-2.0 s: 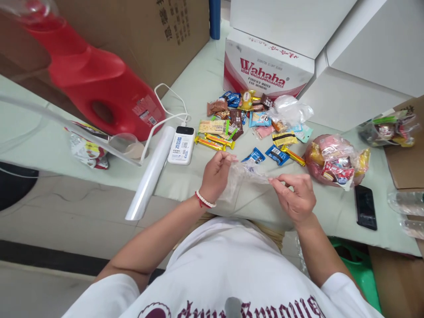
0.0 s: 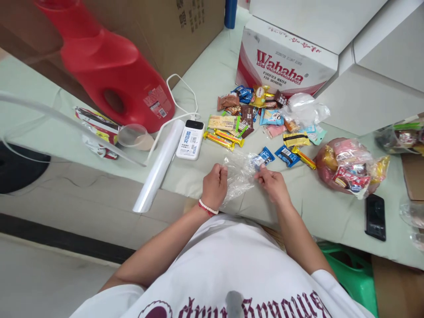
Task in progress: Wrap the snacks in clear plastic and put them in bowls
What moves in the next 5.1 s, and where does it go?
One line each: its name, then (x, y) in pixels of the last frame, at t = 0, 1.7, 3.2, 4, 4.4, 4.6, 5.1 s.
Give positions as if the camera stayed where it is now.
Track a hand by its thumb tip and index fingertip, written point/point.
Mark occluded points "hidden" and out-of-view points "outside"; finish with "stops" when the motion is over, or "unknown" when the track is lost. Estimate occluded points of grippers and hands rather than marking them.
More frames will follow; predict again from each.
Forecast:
clear plastic sheet: (238, 176) (239, 181) (255, 189) (249, 189) stops
green and yellow cracker pack: (224, 123) (224, 123) (224, 123) (228, 121) (229, 125) (232, 131) (245, 167)
left hand: (226, 168)/(224, 177) (214, 164)/(212, 175) (229, 182)/(230, 164) (229, 183)/(230, 165) (228, 182)/(230, 165) stops
right hand: (259, 165)/(257, 177) (269, 184)/(270, 187) (296, 157)/(295, 159) (231, 132)/(236, 117) (229, 138)/(234, 126) (234, 142)/(237, 128) (252, 177)/(250, 165)

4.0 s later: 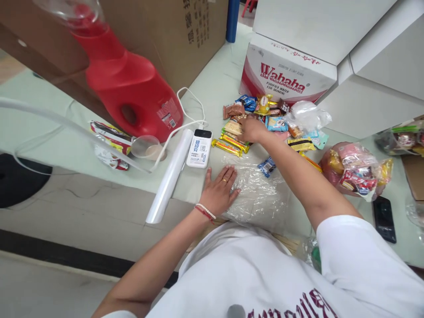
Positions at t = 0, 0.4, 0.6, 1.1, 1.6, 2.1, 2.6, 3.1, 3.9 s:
clear plastic sheet: (257, 194) (257, 194) (257, 194) (257, 194) (250, 193) (253, 187) (258, 187) (254, 189) (266, 190)
green and yellow cracker pack: (235, 129) (236, 133) (238, 139) (254, 173) (254, 188) (254, 188) (257, 186) (254, 189) (261, 188)
left hand: (239, 189)/(239, 172) (238, 189)/(238, 172) (238, 190)/(237, 173) (236, 188)/(237, 170) (221, 217)/(230, 215) (231, 169)/(228, 165) (248, 189)/(253, 184) (209, 165)/(217, 160) (251, 188)/(252, 188)
right hand: (238, 140)/(241, 125) (236, 145)/(239, 134) (241, 149)/(243, 136) (262, 183)/(259, 171) (279, 233)/(270, 225) (288, 179)/(286, 178) (259, 169)/(255, 169) (262, 198)/(248, 192) (264, 202)/(250, 196)

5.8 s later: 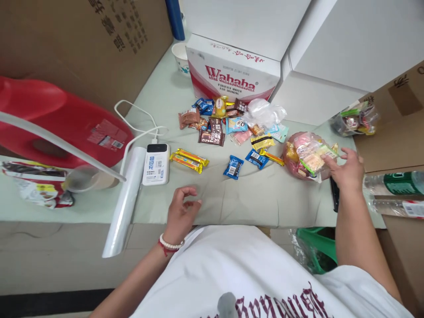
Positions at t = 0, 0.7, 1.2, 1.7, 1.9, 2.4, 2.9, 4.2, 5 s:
clear plastic sheet: (317, 158) (331, 140) (331, 134) stops
green and yellow cracker pack: (317, 158) (330, 140) (331, 134) stops
red bowl of wrapped snacks: (305, 156) (314, 139) (315, 135) stops
clear plastic sheet: hidden hidden hidden (284, 111) (262, 150) (207, 183) (200, 186) stops
white paper cup: (182, 57) (182, 57) (182, 57) (182, 57) (182, 57) (182, 57) (167, 83) (306, 108) (331, 115)
left hand: (201, 200)/(195, 194) (208, 196)/(208, 196) unknown
right hand: (323, 156)/(344, 150) (308, 158)/(307, 157) (295, 140)/(292, 137) (286, 115)/(290, 116) (265, 154)/(265, 155) (231, 148)/(231, 151) (177, 91)/(175, 94) (316, 115)/(313, 121) unknown

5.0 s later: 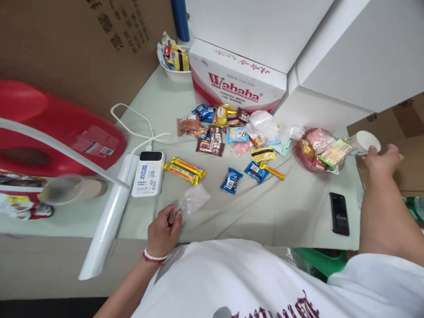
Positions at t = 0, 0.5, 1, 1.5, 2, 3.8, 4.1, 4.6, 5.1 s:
clear plastic sheet: (194, 200) (194, 199) (192, 200) (195, 199) (189, 200) (213, 204) (213, 203) (206, 207) (215, 208)
white paper cup: (336, 131) (352, 137) (352, 137) (352, 137) (352, 137) hidden hidden hidden hidden
white square bowl: (176, 64) (176, 64) (174, 74) (219, 123) (272, 150) (288, 195) (296, 190) (306, 169) (306, 169)
bunch of assorted snack packets: (175, 56) (175, 56) (174, 68) (202, 97) (232, 128) stops
left hand: (179, 212)/(175, 206) (179, 214)/(183, 213) (177, 217)/(182, 216) (180, 215)/(184, 213) (176, 214)/(176, 212) (201, 201)/(196, 205) (204, 202)/(200, 201) (194, 200)/(192, 204) (190, 202)/(191, 197)

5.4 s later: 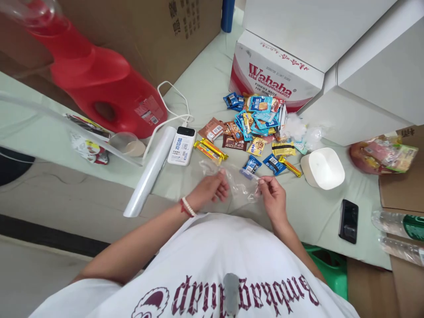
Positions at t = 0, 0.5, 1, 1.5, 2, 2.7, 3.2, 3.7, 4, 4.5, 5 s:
clear plastic sheet: (237, 185) (246, 189) (230, 188) (232, 188) (240, 192) (246, 191) (252, 197) (253, 195) (237, 206) stops
light blue biscuit packets: hidden hidden hidden hidden hidden hidden hidden hidden (272, 115) (276, 119) (302, 175)
left hand: (228, 172)/(225, 184) (246, 177)/(239, 181) (218, 175)/(214, 168) (226, 184)/(229, 184) (244, 177)/(239, 178) (214, 175)/(218, 170) (217, 196)/(226, 185) (220, 186)/(239, 177) (223, 191)/(228, 194) (229, 200)/(245, 191) (230, 199)/(236, 190)
right hand: (261, 181)/(259, 182) (265, 199)/(268, 189) (253, 179)/(251, 179) (242, 177)/(241, 180) (250, 179)/(249, 180) (276, 187)/(277, 190) (279, 193)/(284, 185) (283, 175)/(282, 180) (278, 145)/(280, 135) (276, 118)/(275, 117) (309, 173)/(303, 174)

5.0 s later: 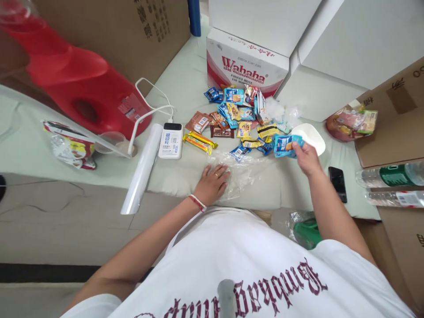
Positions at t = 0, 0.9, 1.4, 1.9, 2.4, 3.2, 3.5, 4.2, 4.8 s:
light blue biscuit packets: (287, 146) (242, 172) (267, 170) (230, 169) (230, 169) (232, 167) (229, 170) (237, 175) (238, 170)
left hand: (226, 182)/(231, 174) (234, 188)/(235, 174) (228, 188)/(230, 166) (216, 179)/(219, 164) (214, 178)/(219, 169) (215, 178)/(220, 168) (214, 180)/(220, 169) (214, 181)/(223, 171) (215, 177)/(222, 166)
right hand: (291, 142)/(288, 146) (246, 175)/(243, 173) (274, 175)/(273, 174) (244, 170)/(245, 163) (243, 158)/(235, 158) (237, 163)/(240, 150) (229, 173)/(242, 165) (246, 183)/(248, 167) (252, 176)/(242, 156)

